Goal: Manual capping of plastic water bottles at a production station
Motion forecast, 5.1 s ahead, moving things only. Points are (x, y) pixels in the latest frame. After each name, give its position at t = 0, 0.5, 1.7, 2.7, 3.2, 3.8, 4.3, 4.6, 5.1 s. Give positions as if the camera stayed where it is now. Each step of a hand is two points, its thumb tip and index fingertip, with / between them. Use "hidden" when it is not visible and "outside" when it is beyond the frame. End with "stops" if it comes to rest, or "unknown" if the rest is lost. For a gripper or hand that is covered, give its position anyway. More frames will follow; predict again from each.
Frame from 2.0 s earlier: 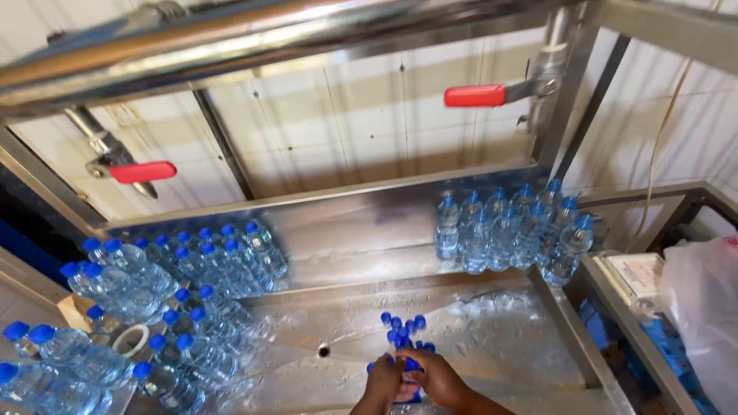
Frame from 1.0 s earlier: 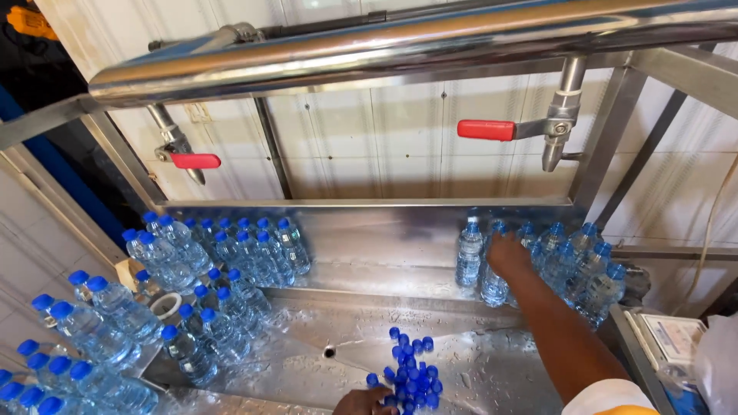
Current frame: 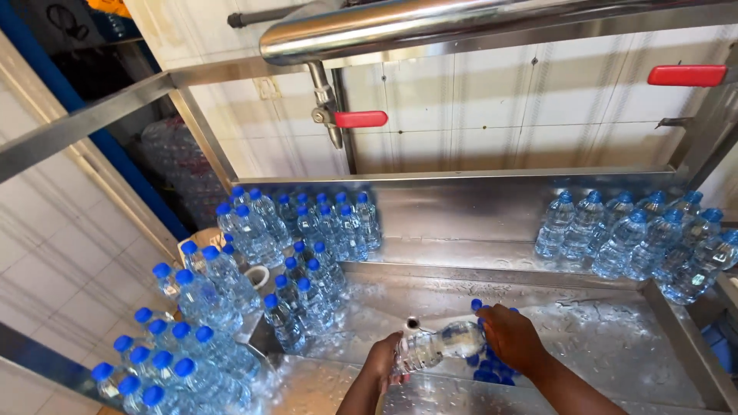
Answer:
clear plastic water bottle: (438, 346) (383, 359) (311, 324) stops
clear plastic water bottle: (700, 272) (700, 272) (700, 272) (700, 272) (679, 279) (497, 359) (465, 334) (454, 326) (468, 337)
blue bottle cap: (481, 326) hidden (299, 298) stops
blue bottle cap: hidden hidden hidden (670, 269) hidden hidden (505, 320) (491, 316) (424, 285)
left hand: (398, 329)/(406, 337) (351, 342)/(357, 344) (355, 332)/(346, 319) (511, 371)/(502, 357) (489, 375)/(478, 365) (457, 346)/(466, 351) (427, 315)/(428, 325) (418, 308)/(422, 321) (471, 351)/(456, 329)
right hand: (482, 317)/(479, 310) (427, 339)/(438, 344) (399, 345)/(401, 329) (643, 267)/(649, 273) (695, 241)/(697, 236) (540, 330)/(528, 334) (507, 305)/(515, 312) (496, 323)/(499, 307) (486, 320)/(493, 326)

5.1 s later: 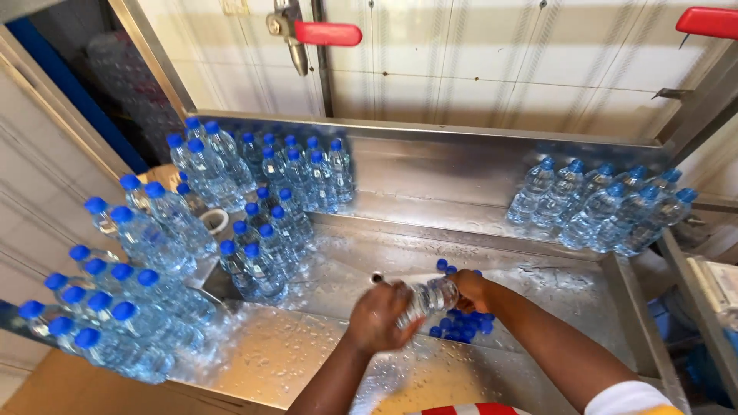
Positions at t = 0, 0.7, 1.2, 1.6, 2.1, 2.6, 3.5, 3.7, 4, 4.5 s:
clear plastic water bottle: (424, 301) (325, 235) (321, 222) stops
clear plastic water bottle: (590, 216) (590, 216) (590, 216) (590, 216) (590, 221) (516, 248) (373, 302) (342, 306) (339, 301) (312, 250)
blue bottle cap: (384, 247) (320, 210) (311, 198) stops
blue bottle cap: hidden hidden hidden hidden hidden (558, 232) (408, 280) (375, 291) (376, 292) (310, 227)
left hand: (423, 316)/(412, 293) (351, 267)/(345, 252) (355, 257)/(341, 249) (414, 275)/(410, 274) (464, 305)/(467, 289) (424, 273)/(431, 281) (336, 289)/(336, 299) (318, 292)/(326, 300) (309, 292)/(306, 289) (350, 284)/(346, 266)
right hand: (446, 284)/(451, 290) (317, 219)/(327, 212) (438, 334)/(444, 330) (454, 326)/(443, 324) (594, 187)/(597, 179) (527, 230)/(524, 226) (422, 272)/(422, 285) (384, 294)/(388, 280) (394, 277)/(395, 300) (316, 232)/(322, 233)

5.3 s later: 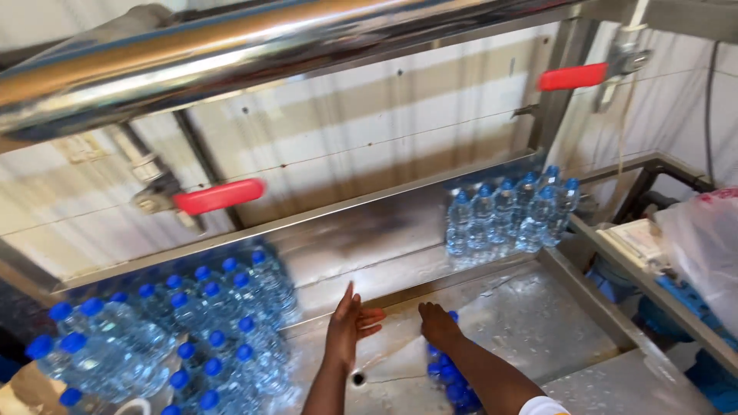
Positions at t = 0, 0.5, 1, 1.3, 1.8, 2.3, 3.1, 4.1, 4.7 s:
clear plastic water bottle: (458, 225) (458, 225) (462, 236) (428, 308) (380, 350) outside (277, 398) hidden (281, 384)
clear plastic water bottle: (534, 221) (534, 221) (534, 221) (534, 221) (534, 221) (534, 221) (534, 221) (534, 221) (521, 241)
blue bottle cap: hidden hidden hidden (469, 262) (409, 302) (359, 381) (265, 369) hidden (261, 361)
right hand: (430, 324)/(422, 312) (450, 194)/(452, 195) (438, 215)/(434, 214) (444, 258)/(434, 258) (404, 305)/(406, 304) (353, 368)/(359, 363) (263, 376)/(267, 342) (513, 228)/(517, 221) (505, 226)/(505, 222)

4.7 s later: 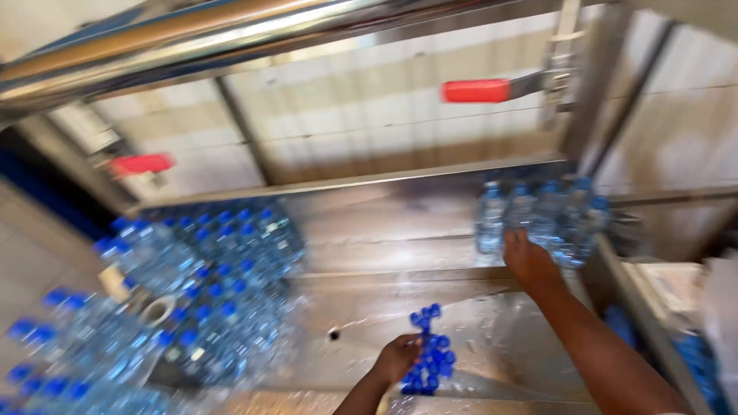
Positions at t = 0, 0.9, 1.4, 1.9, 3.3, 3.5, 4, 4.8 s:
clear plastic water bottle: (518, 263) (326, 364) (291, 363) (243, 364) (236, 359) stops
clear plastic water bottle: (490, 220) (490, 220) (490, 220) (490, 220) (490, 220) (489, 228) (443, 262) (324, 388)
blue bottle cap: hidden hidden (326, 350) (248, 334) (214, 337) stops
left hand: (420, 335)/(421, 337) (290, 357)/(292, 372) (254, 354)/(264, 361) (261, 397)/(257, 374) (444, 408)/(452, 393) (435, 400)/(432, 382) (373, 337)/(385, 345) (291, 376)/(301, 377)
right hand: (509, 242)/(511, 237) (365, 325)/(371, 325) (344, 326)/(358, 347) (256, 331)/(268, 328) (496, 204)/(501, 199) (488, 197)/(490, 187) (443, 251)/(449, 250) (369, 344)/(369, 341)

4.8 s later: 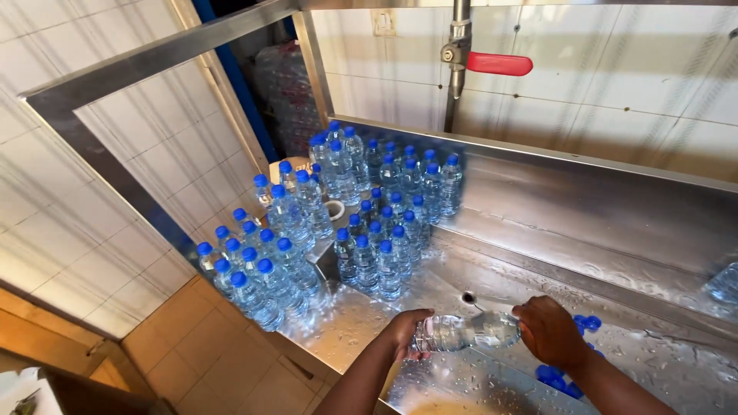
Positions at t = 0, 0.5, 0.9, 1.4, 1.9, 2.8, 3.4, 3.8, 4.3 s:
clear plastic water bottle: (465, 332) (441, 319) (365, 287) (324, 281) stops
clear plastic water bottle: outside outside outside outside outside outside (554, 299) (423, 321) (363, 326)
blue bottle cap: hidden (491, 308) (385, 249) (312, 253) stops
blue bottle cap: hidden hidden hidden hidden hidden hidden (614, 287) (465, 300) hidden
left hand: (432, 308)/(432, 313) (404, 299)/(396, 316) (364, 307)/(346, 290) (371, 302)/(368, 290) (480, 329)/(484, 314) (546, 367)/(524, 358) (470, 302)/(475, 313) (376, 308)/(389, 320) (334, 309)/(335, 320)
right hand: (519, 316)/(516, 313) (493, 297)/(503, 319) (379, 255)/(383, 254) (343, 275)/(353, 255) (546, 339)/(549, 322) outside (591, 280)/(586, 280) (467, 302)/(462, 298) (397, 305)/(397, 303)

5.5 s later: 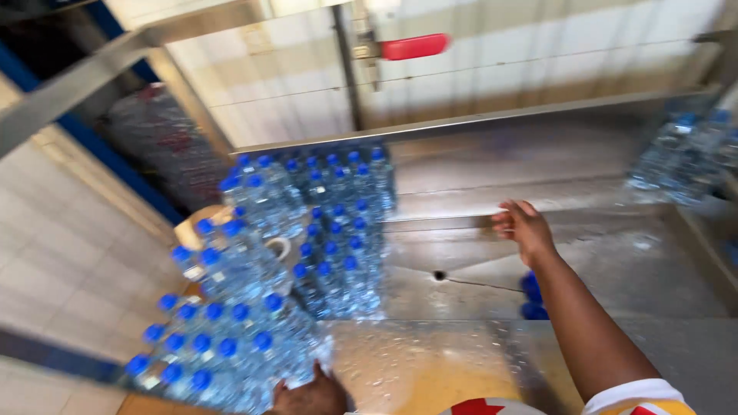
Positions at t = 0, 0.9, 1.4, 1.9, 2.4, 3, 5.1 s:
clear plastic water bottle: (695, 163) (695, 163) (690, 180) (671, 184) (493, 301) (396, 339) hidden
blue bottle cap: hidden (566, 272) hidden hidden hidden (434, 304) hidden
left hand: (316, 359)/(282, 385) (503, 284)/(487, 280) (481, 304)/(468, 304) (496, 307)/(487, 299) (450, 303)/(462, 311) (345, 348)/(358, 367) unknown
right hand: (501, 208)/(499, 210) (563, 273)/(570, 276) (706, 141)/(720, 122) (675, 163)/(673, 155) (525, 262)/(509, 264) (423, 290)/(421, 299) (534, 274)/(526, 269)

